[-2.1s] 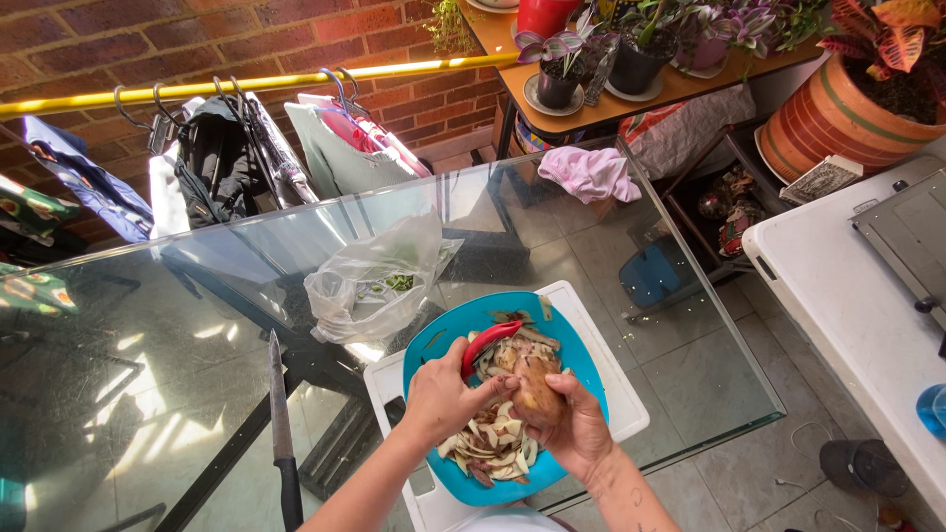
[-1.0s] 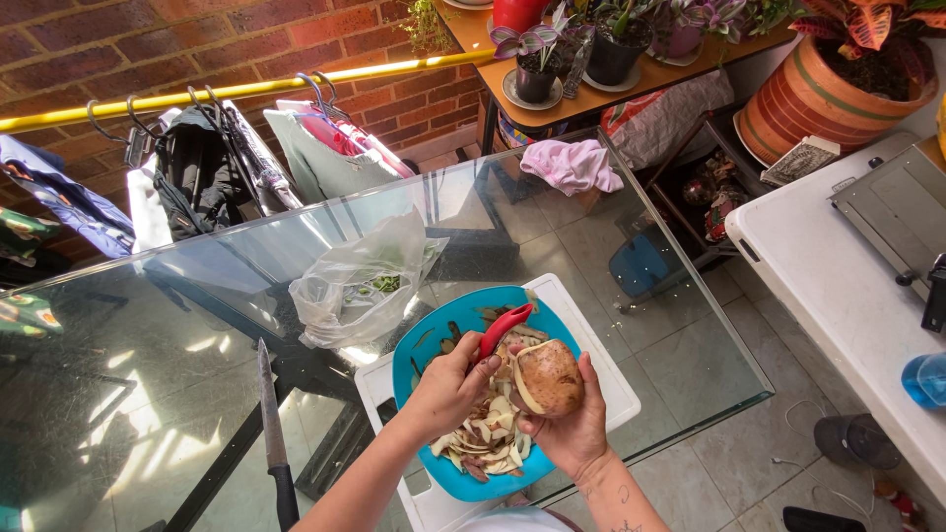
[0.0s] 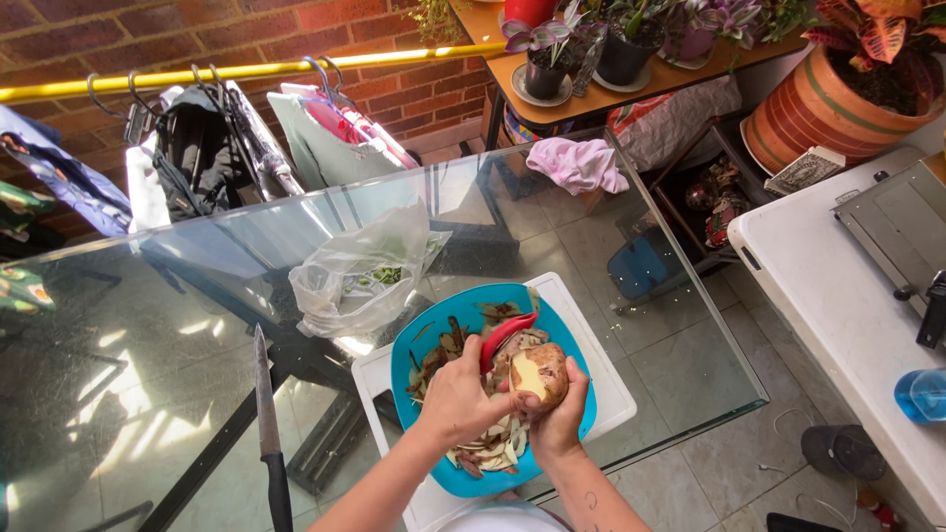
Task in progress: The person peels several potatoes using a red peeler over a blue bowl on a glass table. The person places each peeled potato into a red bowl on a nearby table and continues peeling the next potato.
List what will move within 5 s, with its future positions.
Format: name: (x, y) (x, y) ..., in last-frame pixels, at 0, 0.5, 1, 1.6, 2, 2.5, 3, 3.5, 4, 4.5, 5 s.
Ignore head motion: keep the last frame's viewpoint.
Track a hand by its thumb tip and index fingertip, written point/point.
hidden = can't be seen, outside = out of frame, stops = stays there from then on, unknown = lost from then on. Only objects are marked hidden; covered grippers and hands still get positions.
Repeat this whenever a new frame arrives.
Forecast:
red peeler: (498, 335) (510, 360) (514, 369) (521, 378) (513, 348) (524, 379) (519, 329) (521, 340) (513, 340) (501, 334) (494, 332)
brown potato: (538, 378) (544, 368) (547, 364) (539, 365) (533, 380) (532, 371) (540, 373) (535, 380) (539, 382) (529, 376) (521, 390)
left hand: (534, 400)/(489, 354) (545, 398)/(499, 373) (546, 401)/(507, 371) (553, 406)/(508, 379) (545, 382)/(504, 354) (548, 402)/(512, 385) (548, 408)/(502, 347) (550, 410)/(506, 353) (535, 391)/(504, 347) (533, 397)/(490, 353) (530, 390)/(481, 344)
right hand: (574, 359)/(526, 357) (579, 354)/(535, 344) (583, 347)/(532, 340) (572, 354)/(526, 343) (566, 367)/(529, 351) (563, 365)/(524, 352) (557, 347)/(527, 353) (551, 355)/(525, 372) (553, 348)/(526, 358) (547, 357)/(526, 363) (544, 360)/(529, 372)

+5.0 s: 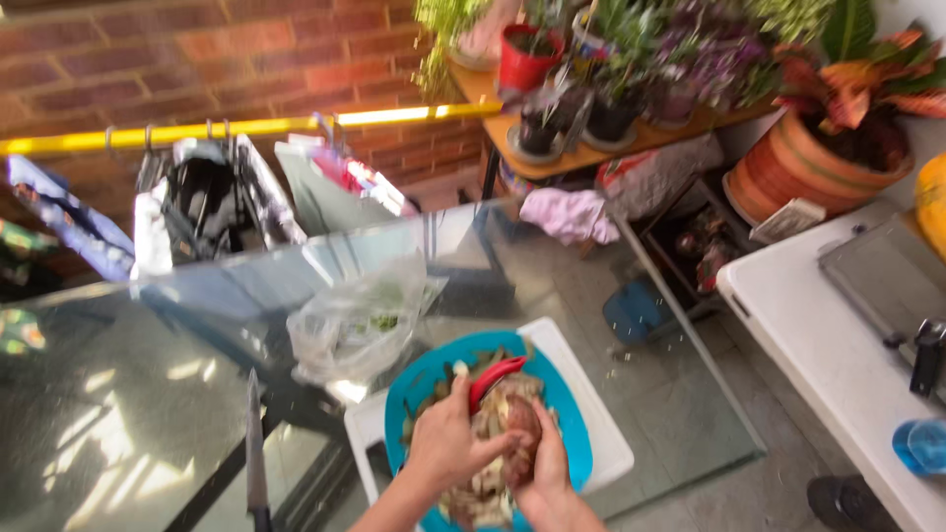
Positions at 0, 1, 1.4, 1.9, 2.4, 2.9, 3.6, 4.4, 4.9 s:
red peeler: (486, 378) (489, 365) (475, 382) (496, 389) (499, 385) (509, 368) (486, 378) (462, 360) (480, 373)
brown potato: (519, 436) (524, 406) (530, 415) (517, 421) (525, 406) (528, 412) (516, 417) (506, 411) (509, 406)
left hand: (525, 436)/(475, 391) (536, 432)/(481, 385) (480, 383)/(465, 389) (536, 455)/(485, 405) (535, 440)/(488, 401) (530, 449)/(484, 381) (511, 442)/(471, 389) (502, 427)/(453, 382) (519, 428)/(469, 398)
right hand: (540, 403)/(525, 417) (544, 383)/(512, 386) (550, 390)/(504, 394) (534, 396)/(506, 410) (546, 387)/(509, 389) (540, 377)/(514, 378) (530, 381)/(507, 375) (518, 386)/(489, 384) (523, 386)/(499, 400)

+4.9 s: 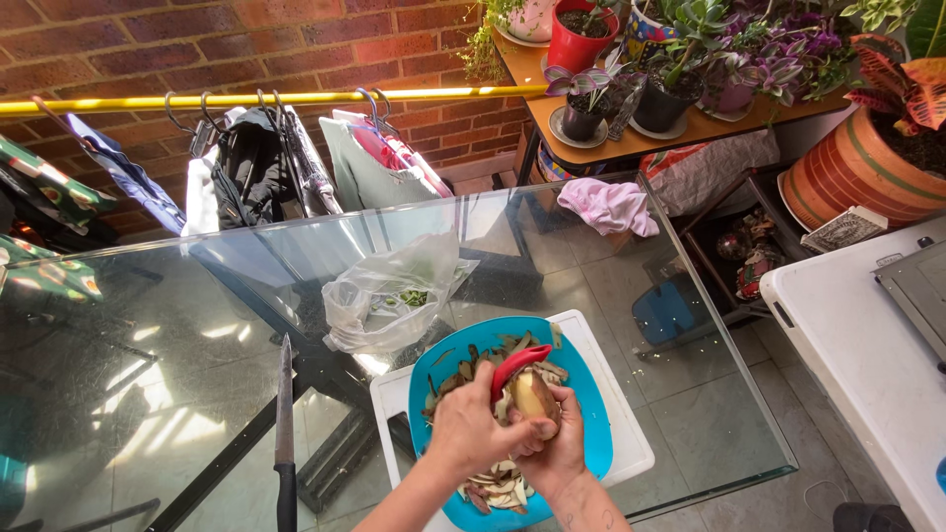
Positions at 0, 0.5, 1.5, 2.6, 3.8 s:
red peeler: (510, 365) (510, 362) (512, 362) (538, 440) (531, 412)
brown potato: (534, 402) (548, 406) (555, 408) stops
left hand: (544, 423)/(496, 388) (551, 447)/(496, 375) (553, 444)/(500, 379) (552, 461)/(523, 427) (550, 452)/(516, 425)
right hand: (550, 384)/(525, 395) (565, 390)/(531, 373) (591, 393)/(558, 373) (577, 398)/(541, 403) (579, 400)/(538, 393)

